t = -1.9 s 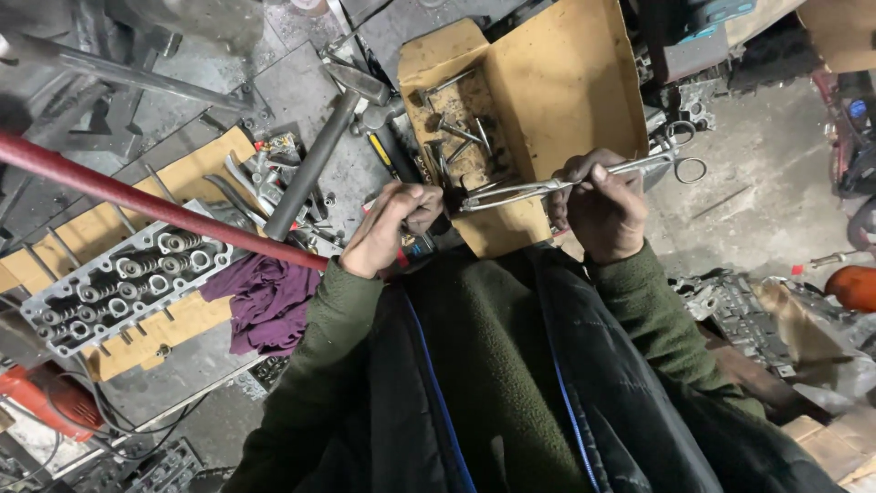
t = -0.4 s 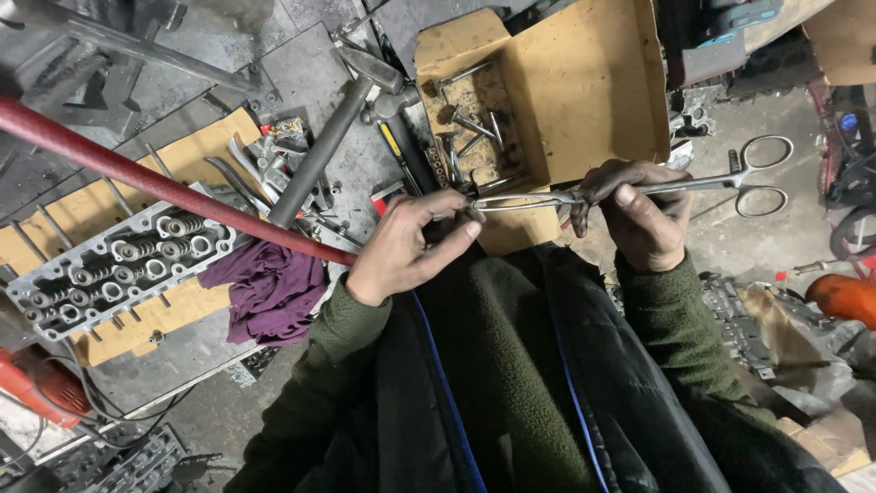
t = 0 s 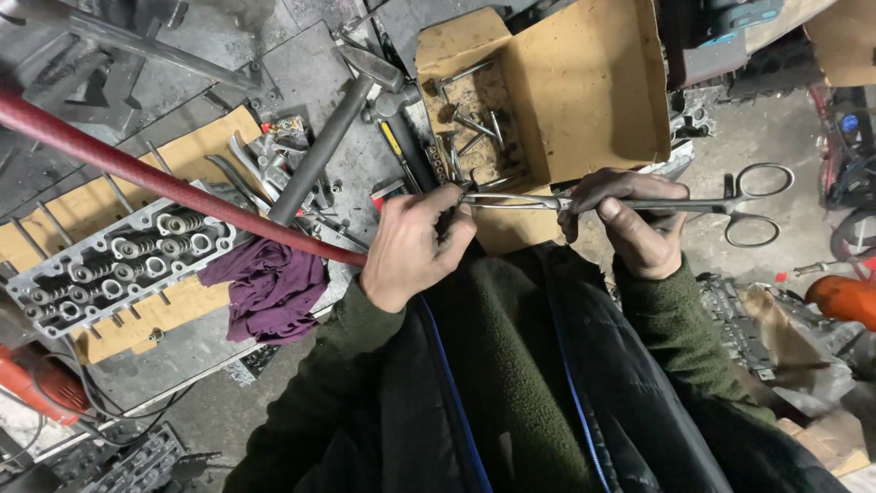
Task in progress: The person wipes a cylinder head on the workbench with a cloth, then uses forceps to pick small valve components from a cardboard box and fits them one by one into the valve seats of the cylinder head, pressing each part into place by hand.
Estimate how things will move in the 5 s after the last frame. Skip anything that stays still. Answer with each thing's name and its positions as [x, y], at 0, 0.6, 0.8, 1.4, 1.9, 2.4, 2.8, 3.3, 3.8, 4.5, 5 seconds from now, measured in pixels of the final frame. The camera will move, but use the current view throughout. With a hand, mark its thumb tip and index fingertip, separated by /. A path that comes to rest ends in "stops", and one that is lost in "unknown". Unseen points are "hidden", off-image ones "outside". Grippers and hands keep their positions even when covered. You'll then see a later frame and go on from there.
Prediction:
long steel forceps with ring handles: [630, 204] [659, 198] [642, 197] [640, 201] [644, 193] [566, 120] [545, 110] [544, 117] [538, 120] [572, 147] [610, 150]
left hand: [466, 216]/[458, 214] [422, 204]/[431, 211] [427, 216]/[443, 222] [449, 232]/[448, 240] [437, 203]/[434, 214] [399, 180]/[417, 176] [390, 192]/[415, 196] [415, 202]/[427, 211] [420, 205]/[429, 209] [475, 153]/[460, 111] [475, 149]/[468, 133]
right hand: [609, 206]/[586, 205] [668, 198]/[638, 210] [649, 198]/[616, 208] [656, 195]/[614, 209] [654, 189]/[615, 206] [542, 115]/[537, 114] [525, 101]/[518, 94] [527, 124]/[519, 111] [520, 118]/[518, 119] [557, 137]/[538, 131] [601, 136]/[580, 137]

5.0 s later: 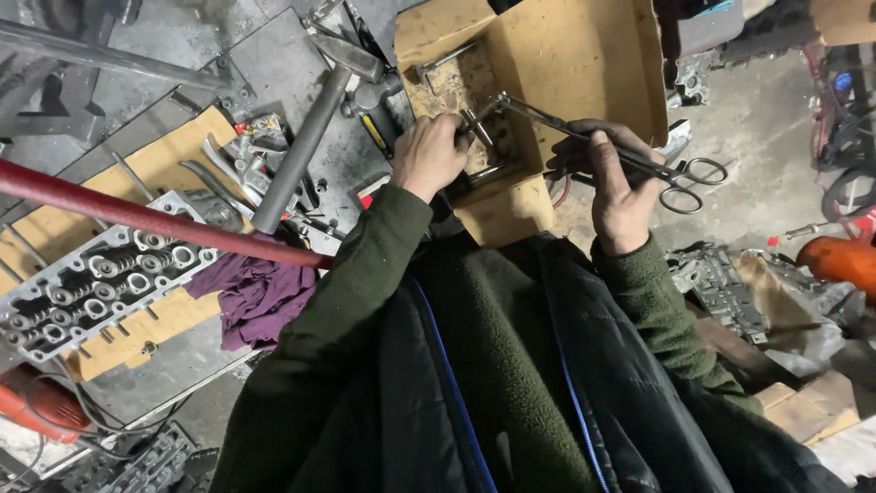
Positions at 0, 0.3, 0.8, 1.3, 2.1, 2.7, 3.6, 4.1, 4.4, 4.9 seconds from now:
long steel forceps with ring handles: [609, 147] [671, 126] [638, 140] [649, 142] [638, 161] [660, 163] [642, 163] [632, 176] [613, 169] [627, 159]
steel engine valve: [479, 116] [467, 99] [461, 88] stops
left hand: [466, 140]/[459, 123] [458, 138]/[446, 121] [516, 144]/[520, 135] [463, 143]/[473, 156] [484, 192]/[475, 195] [415, 233]/[428, 243] [478, 220]/[480, 208] [469, 201]/[461, 185] [479, 219]/[472, 204] [431, 217]/[427, 242]
right hand: [601, 132]/[578, 132] [685, 118]/[654, 108] [680, 131]/[646, 139] [699, 138]/[661, 154] [677, 151]/[642, 172] [704, 156]/[664, 177] [683, 158]/[645, 178] [647, 180]/[611, 191] [646, 160]/[613, 178] [665, 152]/[631, 168]

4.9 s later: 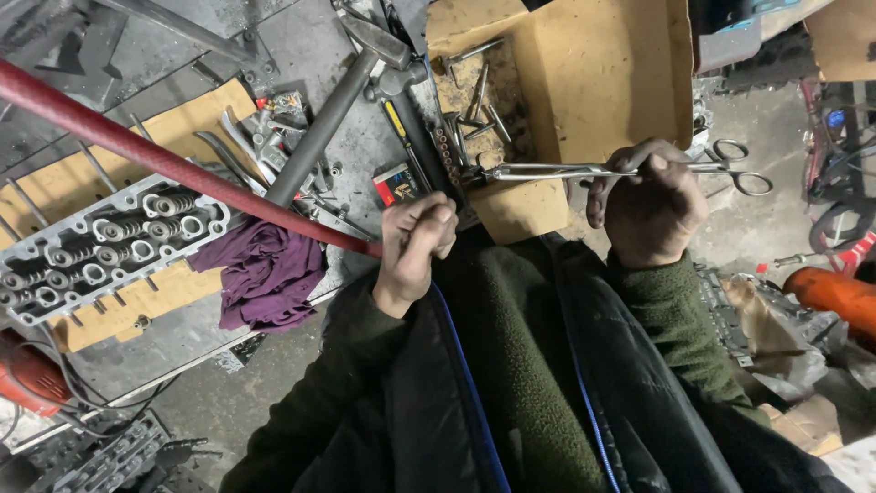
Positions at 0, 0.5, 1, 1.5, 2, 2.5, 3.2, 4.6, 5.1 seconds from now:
long steel forceps with ring handles: [630, 170] [628, 178] [610, 149] [526, 152] [437, 129] stops
handful of small metal valve keepers: hidden hidden [368, 230] [313, 296] [266, 352] [212, 368] [222, 309] [238, 307] [216, 310]
left hand: [439, 212]/[434, 237] [463, 190]/[461, 179] [396, 201]/[390, 202] [314, 274]/[357, 266] [173, 365]/[267, 311] [126, 385]/[213, 334] [206, 298]/[236, 301] [166, 298]/[231, 276] [207, 307]/[220, 299]
right hand: [668, 159]/[635, 174] [653, 172]/[615, 188] [592, 146]/[571, 148] [510, 167]/[491, 162] [342, 336]/[327, 319] [218, 398]/[197, 386] [178, 266]/[178, 255] [216, 326]/[191, 317] [212, 313]/[187, 299]

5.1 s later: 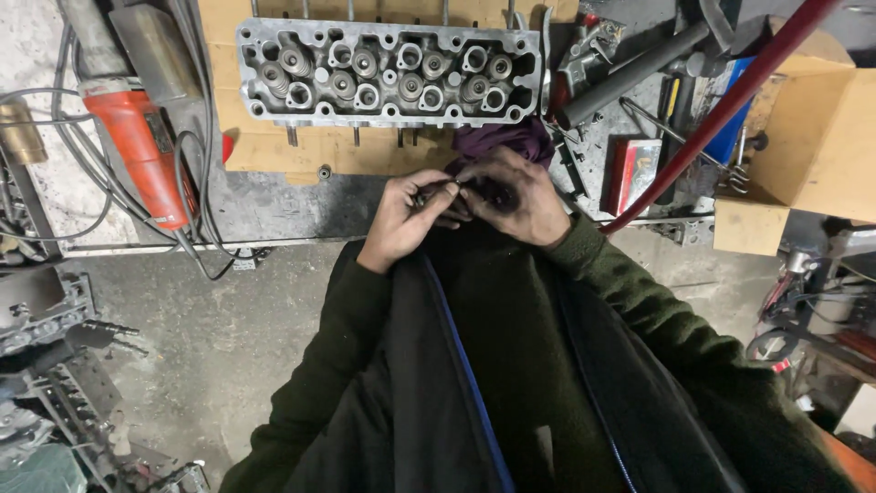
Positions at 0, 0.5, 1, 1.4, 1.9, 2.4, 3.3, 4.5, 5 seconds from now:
purple cloth: [506, 145] [506, 145] [506, 145] [506, 145] [506, 145] [509, 155] [504, 227] [467, 242] [467, 242]
handful of small metal valve keepers: [419, 199] [416, 198] [412, 198] [409, 198] [420, 212] [371, 192] [375, 226] [375, 226] hidden
left hand: [452, 191]/[458, 190] [446, 193]/[455, 194] [440, 197]/[455, 200] [435, 187]/[450, 192] [412, 167]/[450, 190] [335, 169]/[401, 173] [277, 276]/[325, 234] [349, 254]/[348, 247] [365, 233]/[365, 222]
right hand: [470, 200]/[466, 173] [482, 219]/[477, 197] outside/[689, 484] [538, 100]/[537, 90] [505, 75]/[499, 68] [476, 201]/[465, 183] [509, 255]/[524, 250] [404, 253]/[388, 241] [439, 154]/[434, 145]

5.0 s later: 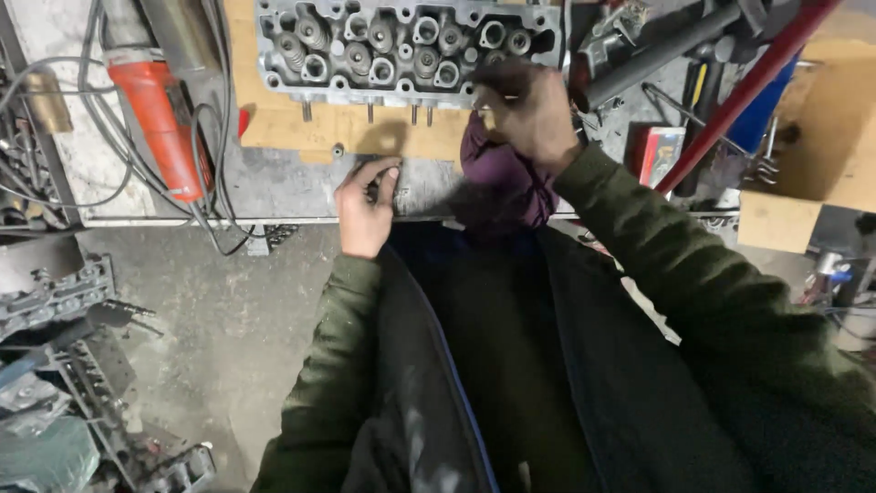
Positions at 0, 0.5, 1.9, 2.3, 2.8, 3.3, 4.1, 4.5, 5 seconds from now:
left hand: [396, 164]/[397, 152] [369, 19]/[366, 2] [394, 42]/[391, 27] [389, 142]/[392, 132] [384, 137]/[394, 118] [386, 22]/[382, 12] [380, 38]/[380, 8] [390, 19]/[381, 12] [384, 20]/[385, 10]
right hand: [481, 80]/[477, 71] [421, 2]/outside [429, 157]/[420, 125] [419, 14]/outside [422, 5]/outside outside outside [423, 4]/outside outside

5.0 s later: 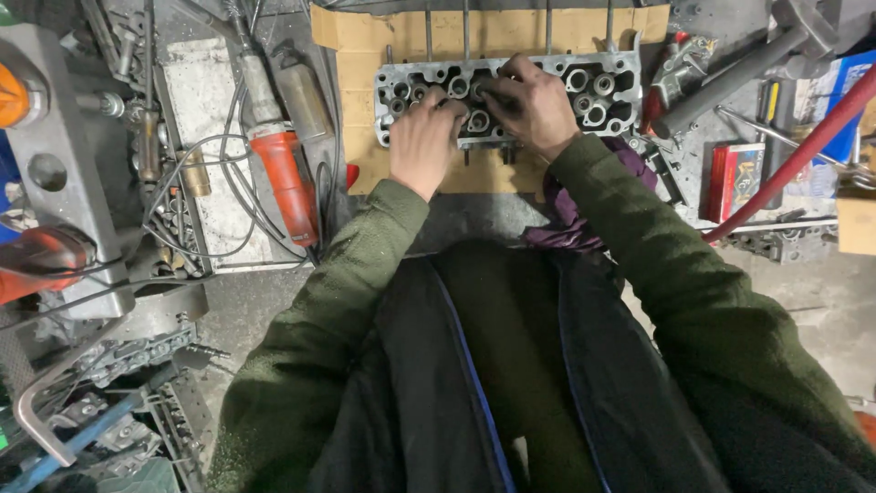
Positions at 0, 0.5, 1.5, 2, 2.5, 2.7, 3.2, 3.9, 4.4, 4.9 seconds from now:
purple cloth: [589, 201] [589, 201] [589, 201] [589, 201] [589, 201] [589, 201] [589, 201] [558, 209] [569, 198] [582, 206]
left hand: [456, 118]/[457, 110] [446, 132]/[449, 110] [437, 158]/[462, 105] [444, 186]/[445, 189] [397, 125]/[374, 98] [396, 124]/[383, 100] [398, 124]/[388, 101] [440, 203]/[440, 195] [541, 209]/[538, 186] [556, 94]/[548, 85]
right hand: [488, 96]/[484, 81] [498, 119]/[479, 87] [474, 225]/[466, 208] [453, 194]/[457, 173] [420, 113]/[424, 102] [407, 105]/[405, 95] [415, 111]/[396, 98] [546, 186]/[559, 167] [561, 207]/[564, 191] [707, 282]/[700, 264]

